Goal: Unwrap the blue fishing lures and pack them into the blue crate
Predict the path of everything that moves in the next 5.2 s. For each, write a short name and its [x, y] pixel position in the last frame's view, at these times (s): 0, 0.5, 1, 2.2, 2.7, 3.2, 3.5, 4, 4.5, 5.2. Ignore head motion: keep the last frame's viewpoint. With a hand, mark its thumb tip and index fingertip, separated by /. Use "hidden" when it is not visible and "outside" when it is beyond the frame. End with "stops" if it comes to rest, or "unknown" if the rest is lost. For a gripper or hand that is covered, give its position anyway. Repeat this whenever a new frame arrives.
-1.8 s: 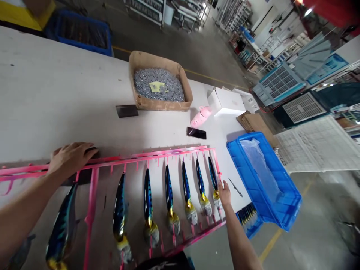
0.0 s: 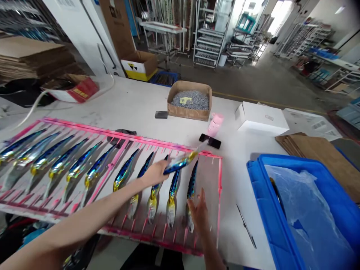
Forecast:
blue fishing lure: [180, 163] [185, 139] [157, 204] [234, 209] [187, 188] [187, 197] [190, 188] [180, 194] stops
blue fishing lure: [192, 184] [182, 184] [151, 256] [234, 214] [193, 187] [195, 201] [197, 197] stops
blue fishing lure: [174, 186] [174, 186] [174, 186] [174, 186] [174, 186] [174, 186] [174, 186] [173, 182] [164, 184] [139, 223]
thin metal knife: [246, 226] [246, 226] [246, 226] [249, 251] [234, 218] [234, 207] [234, 215] stops
left hand: [166, 174]/[170, 168] [178, 150]/[178, 147] [146, 228]/[150, 221] [243, 229]/[237, 219] [198, 202]/[194, 195] [193, 221]/[194, 213] [200, 206]/[199, 204] [157, 241]/[157, 246] unknown
right hand: [190, 201]/[200, 189] [181, 199]/[186, 185] [163, 262]/[161, 254] [252, 257]/[247, 245] [235, 231]/[235, 222] [228, 216]/[235, 206] [208, 215]/[213, 204] [168, 193]/[176, 182] [161, 205]/[161, 192] [153, 206]/[148, 210]

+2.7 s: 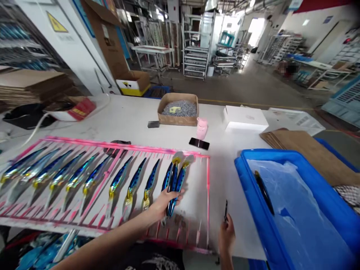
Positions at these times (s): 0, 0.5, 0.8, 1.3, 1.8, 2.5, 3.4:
blue fishing lure: [173, 182] [174, 191] [179, 185] [170, 193] stops
blue fishing lure: [180, 182] [184, 196] stops
blue fishing lure: [166, 178] [166, 178] [166, 178] [165, 181] [154, 183] [132, 215] [133, 196]
thin metal knife: [226, 212] [224, 201] [223, 208] stops
left hand: [182, 193]/[180, 189] [180, 212]/[182, 206] [189, 201]/[189, 200] [151, 237]/[151, 241] unknown
right hand: [225, 222]/[227, 215] [217, 208]/[224, 200] [197, 208]/[202, 199] [160, 192]/[168, 183] [154, 203]/[154, 192] [146, 204]/[142, 208] [139, 192]/[143, 181]

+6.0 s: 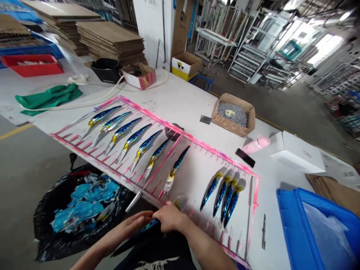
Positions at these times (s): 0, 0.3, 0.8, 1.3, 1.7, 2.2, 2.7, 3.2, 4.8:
blue fishing lure: [151, 224] [144, 209] [152, 168] [129, 190] [158, 195] [201, 183] stops
blue fishing lure: [178, 165] [178, 165] [176, 156] [137, 217] [166, 198] [208, 192] [195, 182] stops
blue fishing lure: [158, 153] [158, 153] [158, 153] [158, 153] [158, 153] [158, 153] [158, 153] hidden [80, 167]
blue fishing lure: [146, 146] [146, 146] [146, 146] [146, 146] [146, 146] [146, 146] [146, 146] [146, 146] [95, 198]
left hand: [147, 220]/[151, 215] [140, 224]/[142, 222] [153, 182]/[151, 184] [127, 211]/[130, 206] [156, 214]/[157, 208] [203, 193]/[199, 194] [157, 186]/[161, 185] [131, 185]/[135, 187] [71, 180]/[83, 179]
right hand: [160, 228]/[154, 225] [159, 200]/[153, 184] [168, 167]/[172, 160] [153, 212]/[150, 211] [174, 191]/[168, 191] [211, 191]/[211, 184] [164, 160]/[168, 155] unknown

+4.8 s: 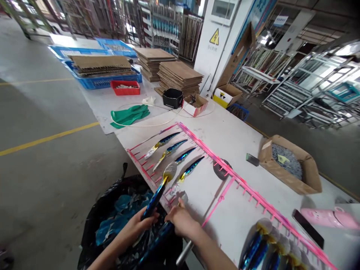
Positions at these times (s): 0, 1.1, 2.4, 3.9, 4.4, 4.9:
blue fishing lure: [156, 197] hidden [237, 238] stops
blue fishing lure: [161, 237] [213, 240] [242, 246] stops
blue fishing lure: [190, 170] [190, 170] [188, 162] [152, 159] [135, 194] [167, 214]
blue fishing lure: [181, 158] [181, 158] [181, 158] [171, 148] [138, 207] [178, 222]
right hand: [175, 225]/[169, 227] [222, 232]/[225, 241] [180, 165]/[181, 165] [163, 161]/[164, 156] [149, 195]/[148, 196] [187, 218]/[186, 218]

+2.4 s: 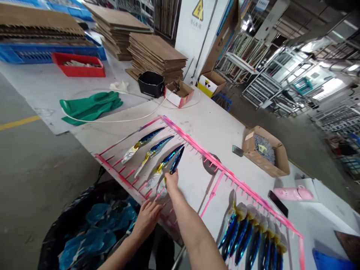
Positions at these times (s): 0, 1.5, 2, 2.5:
blue fishing lure: [175, 161] [131, 163] [112, 213] [156, 228]
blue fishing lure: [166, 161] [154, 148] [117, 230] [171, 236]
left hand: [159, 209]/[164, 209] [134, 174]/[134, 175] [106, 235]/[110, 222] [156, 258]/[154, 237]
right hand: [167, 166]/[168, 166] [146, 165]/[147, 159] [131, 211]/[130, 211] [181, 229]/[179, 229]

